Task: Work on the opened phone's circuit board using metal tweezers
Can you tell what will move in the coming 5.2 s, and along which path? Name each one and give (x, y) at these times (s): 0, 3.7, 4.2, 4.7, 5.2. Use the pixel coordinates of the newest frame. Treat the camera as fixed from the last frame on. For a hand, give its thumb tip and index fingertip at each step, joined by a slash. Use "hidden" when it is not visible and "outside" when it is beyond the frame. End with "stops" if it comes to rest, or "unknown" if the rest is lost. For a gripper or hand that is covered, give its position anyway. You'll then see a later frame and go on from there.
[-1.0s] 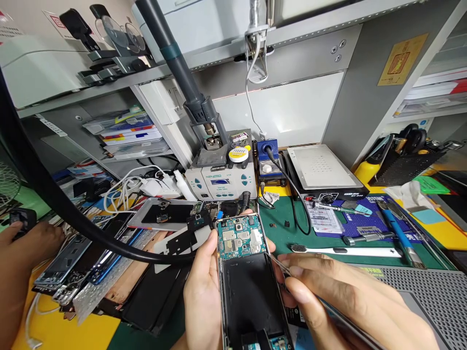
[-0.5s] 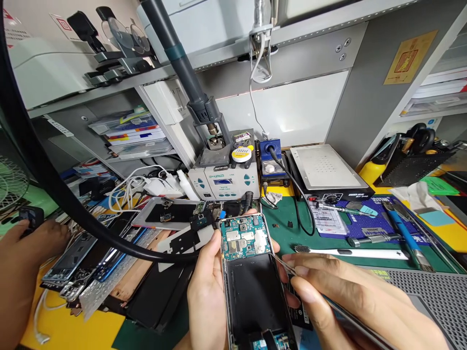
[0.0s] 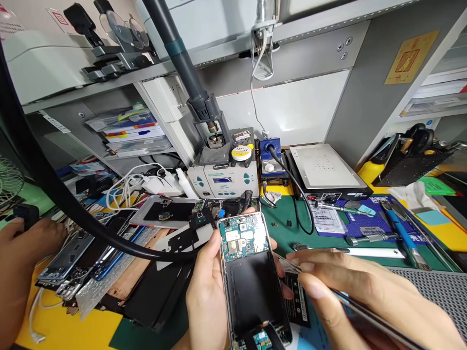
metal tweezers: (347, 302) hidden hidden hidden (463, 304)
left hand: (222, 230)/(243, 223) (232, 225)/(269, 250) (228, 229)/(281, 258) (231, 224)/(284, 251) (254, 233)/(290, 260)

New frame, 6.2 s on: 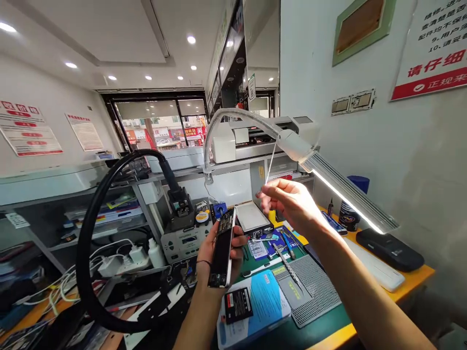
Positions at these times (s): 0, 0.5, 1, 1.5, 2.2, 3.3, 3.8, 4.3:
opened smartphone: (223, 248) (241, 219) (241, 215) (245, 215) (244, 216) (222, 264) (223, 274) (227, 272)
white cord with SIM eject pin: (271, 163) (266, 163) (265, 163) (267, 162) (268, 162) hidden (283, 171) (283, 171)
left hand: (225, 222)/(237, 225) (232, 197)/(252, 195) (230, 194)/(251, 190) (227, 192)/(250, 191) (224, 196)/(250, 192) (210, 242)/(238, 248) (214, 246)/(236, 251) (216, 246)/(240, 257)
right hand: (261, 183)/(261, 193) (254, 182)/(252, 188) (254, 181)/(251, 186) (253, 181)/(252, 188) (256, 182)/(255, 186) (236, 240)/(236, 241) (231, 243)/(236, 251) (236, 245)/(239, 251)

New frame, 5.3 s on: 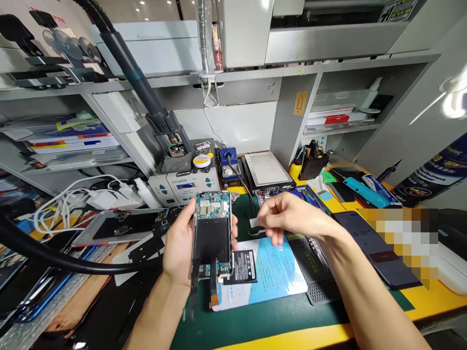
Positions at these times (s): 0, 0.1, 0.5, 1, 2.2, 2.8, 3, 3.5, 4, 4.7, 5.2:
opened smartphone: (212, 235) (207, 233) (212, 236) (218, 240) (224, 246) (226, 247) (227, 249) (226, 253) (226, 252) stops
metal tweezers: hidden hidden hidden (309, 235) (299, 222) (299, 246) (299, 248) (288, 261) (285, 262) (291, 257) (299, 257)
small SIM card tray: (255, 223) (263, 239) (270, 251) (282, 273) hidden hidden hidden hidden hidden hidden hidden
left hand: (200, 203)/(236, 220) (195, 202)/(229, 216) (201, 202)/(232, 219) (209, 208)/(239, 223) (203, 216)/(237, 216) (208, 217)/(232, 216) (206, 218)/(227, 212) (201, 218)/(224, 215) (203, 217)/(234, 218) (206, 218)/(226, 214) (208, 217)/(221, 214)
right hand: (253, 223)/(262, 230) (254, 240)/(266, 246) (262, 251)/(275, 257) (308, 232)/(313, 235) (271, 219)/(268, 218) (266, 238)/(265, 233) (264, 239)/(263, 235) (261, 244)/(260, 239) (251, 246)/(251, 238) (267, 241)/(259, 231) (266, 241)/(262, 236)

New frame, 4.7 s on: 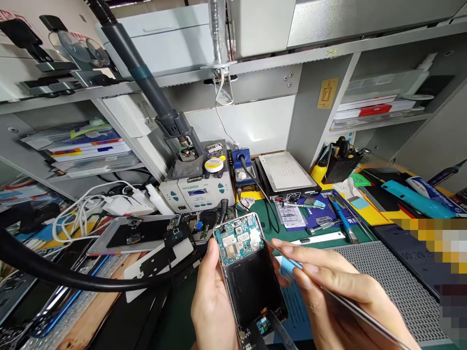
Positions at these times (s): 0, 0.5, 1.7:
metal tweezers: (337, 297) (349, 295) (353, 303)
left hand: (221, 235)/(244, 227) (223, 233)/(238, 227) (234, 230)/(252, 234)
right hand: (302, 272)/(297, 266) (299, 271)/(299, 270) (307, 274)/(305, 274)

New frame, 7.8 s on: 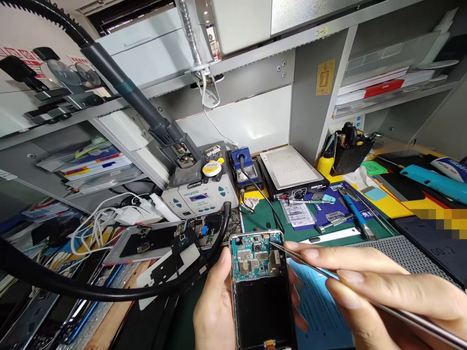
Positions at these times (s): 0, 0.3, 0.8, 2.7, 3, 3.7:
opened smartphone: (262, 301) (266, 305) (267, 305) hidden (237, 302) (274, 307)
metal tweezers: (369, 299) (376, 290) (382, 285) hidden (322, 236) (350, 254)
left hand: (234, 249)/(263, 240) (238, 251)/(266, 249) (241, 252)/(266, 249) unknown
right hand: (324, 287)/(332, 276) (332, 274)/(342, 281) (326, 268)/(337, 269) unknown

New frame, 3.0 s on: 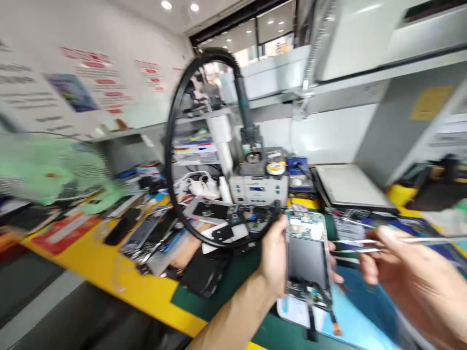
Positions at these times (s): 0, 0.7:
opened smartphone: (307, 261) (333, 280)
metal tweezers: (398, 241) (430, 259)
left hand: (282, 209)/(315, 228) (304, 232)/(370, 265)
right hand: (367, 227)/(369, 267) (374, 244)/(366, 242)

